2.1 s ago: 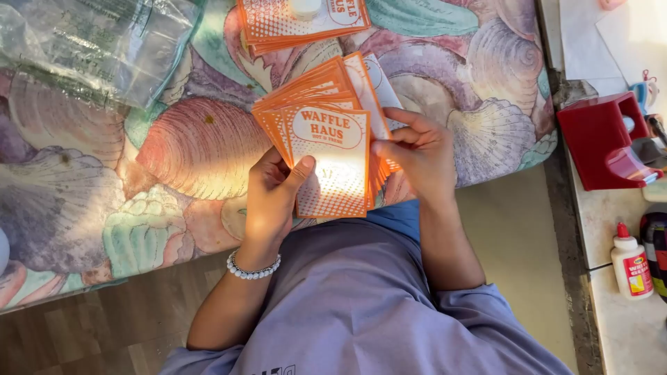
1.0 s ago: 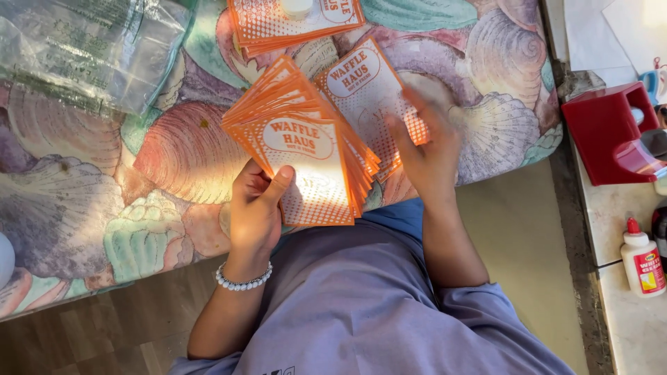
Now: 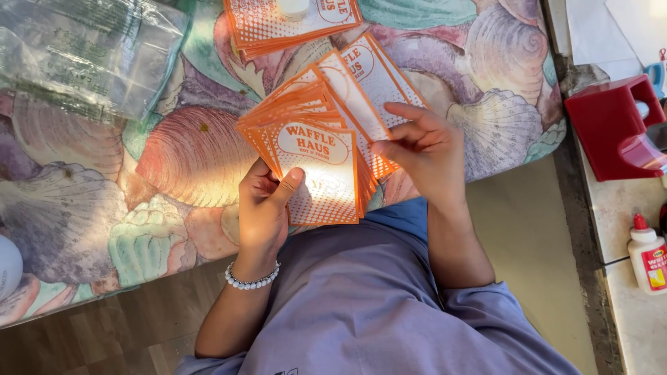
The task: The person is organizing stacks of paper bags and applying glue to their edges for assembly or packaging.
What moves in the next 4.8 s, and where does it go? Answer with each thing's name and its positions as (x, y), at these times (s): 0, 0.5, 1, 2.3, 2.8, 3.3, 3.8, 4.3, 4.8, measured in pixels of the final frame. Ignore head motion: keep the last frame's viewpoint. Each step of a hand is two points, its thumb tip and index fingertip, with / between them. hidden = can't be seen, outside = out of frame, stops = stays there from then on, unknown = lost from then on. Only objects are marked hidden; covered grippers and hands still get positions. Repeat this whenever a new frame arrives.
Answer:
stack of orange and white Waffle Haus paper bags: (315, 165) (324, 165) (313, 157) (311, 156) (308, 156) (305, 156) stops
left hand: (297, 165)/(291, 158) (307, 167)/(301, 158) (293, 158)/(289, 154) (291, 154)/(288, 151) (291, 153)/(285, 151) (284, 151)/(283, 149) (277, 160)/(276, 157) stops
right hand: (373, 151)/(387, 106) (372, 144)/(379, 102) (362, 156)/(369, 121) (357, 144)/(375, 102) (358, 145)/(369, 97) (356, 153)/(358, 113) (382, 104)/(405, 75) (380, 110)/(393, 99) (367, 129)/(383, 102)

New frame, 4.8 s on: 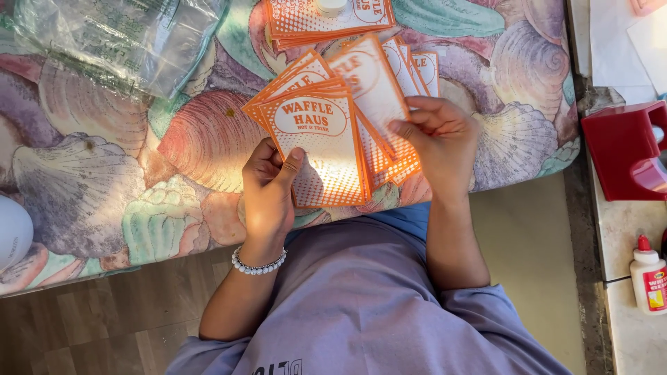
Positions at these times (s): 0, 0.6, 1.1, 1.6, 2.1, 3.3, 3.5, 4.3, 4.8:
stack of orange and white Waffle Haus paper bags: (321, 144) (325, 147) (333, 147) (325, 144) (320, 139) (326, 144) (327, 135) (349, 120) (336, 122)
left hand: (295, 146)/(294, 144) (299, 150)/(298, 150) (308, 152)/(306, 151) (302, 141)/(302, 142) (298, 142)/(299, 138) (302, 140)/(305, 143) (305, 142)/(310, 146) (357, 141)/(303, 103) (332, 144)/(278, 107)
right hand: (388, 127)/(407, 102) (388, 136)/(407, 106) (380, 144)/(387, 113) (405, 111)/(432, 82) (397, 113)/(424, 77) (425, 105)/(425, 101) (385, 142)/(401, 109) (390, 99)/(426, 70) (353, 128)/(388, 57)

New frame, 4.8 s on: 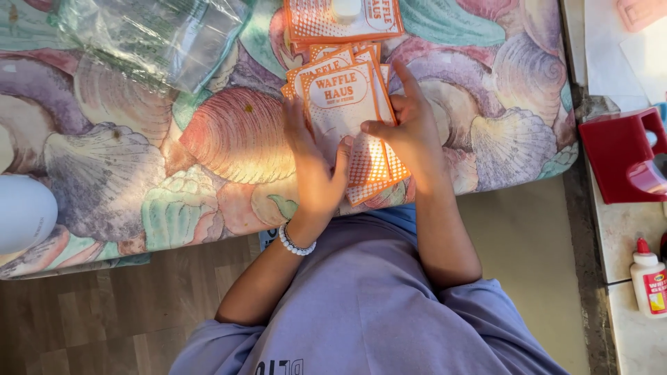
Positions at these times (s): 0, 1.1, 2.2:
stack of orange and white Waffle Haus paper bags: (347, 120) (403, 119) (417, 114)
left hand: (344, 139)/(295, 103) (377, 152)/(344, 98) (390, 133)/(379, 113)
right hand: (362, 126)/(396, 63) (397, 148)/(418, 113) (405, 136)/(420, 104)

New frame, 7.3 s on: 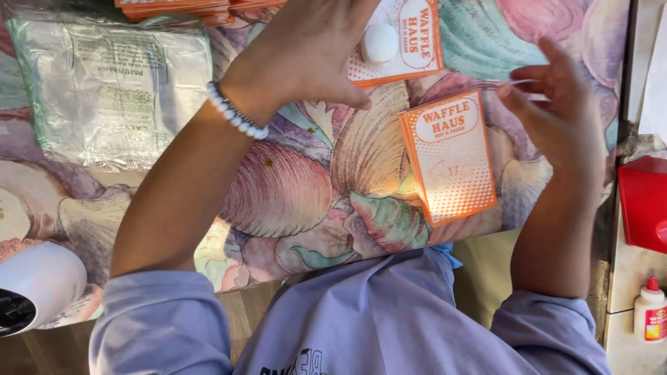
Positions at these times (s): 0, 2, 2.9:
right hand: (502, 88)/(539, 38) (564, 29)/outside (447, 174)/(456, 143)

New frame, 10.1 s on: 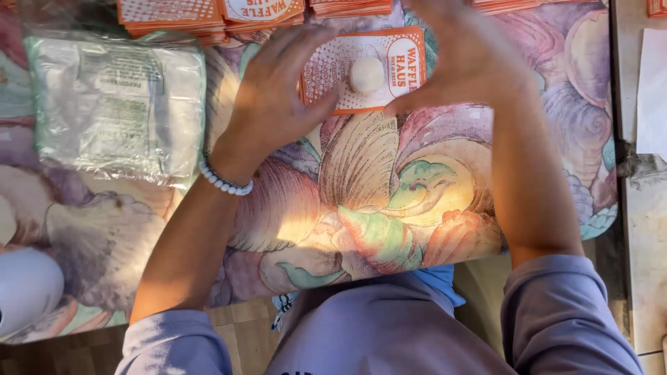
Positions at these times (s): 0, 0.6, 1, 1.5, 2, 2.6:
stack of orange and white Waffle Haus paper bags: (363, 73) (370, 75) (377, 100) (372, 99) (366, 99) (358, 115)
small white round-capped bottle: (366, 75) (463, 62) (475, 93) (486, 92) stops
left hand: (341, 81)/(334, 32) (339, 125)/(334, 23) (346, 145)/(353, 50) (343, 153)/(339, 40) (366, 126)/(332, 79) (349, 118)/(345, 107)
right hand: (392, 112)/outside (446, 77)/(460, 48) (413, 91)/(434, 25) (349, 84)/(354, 58) (380, 119)/(389, 69) (404, 125)/(404, 117)

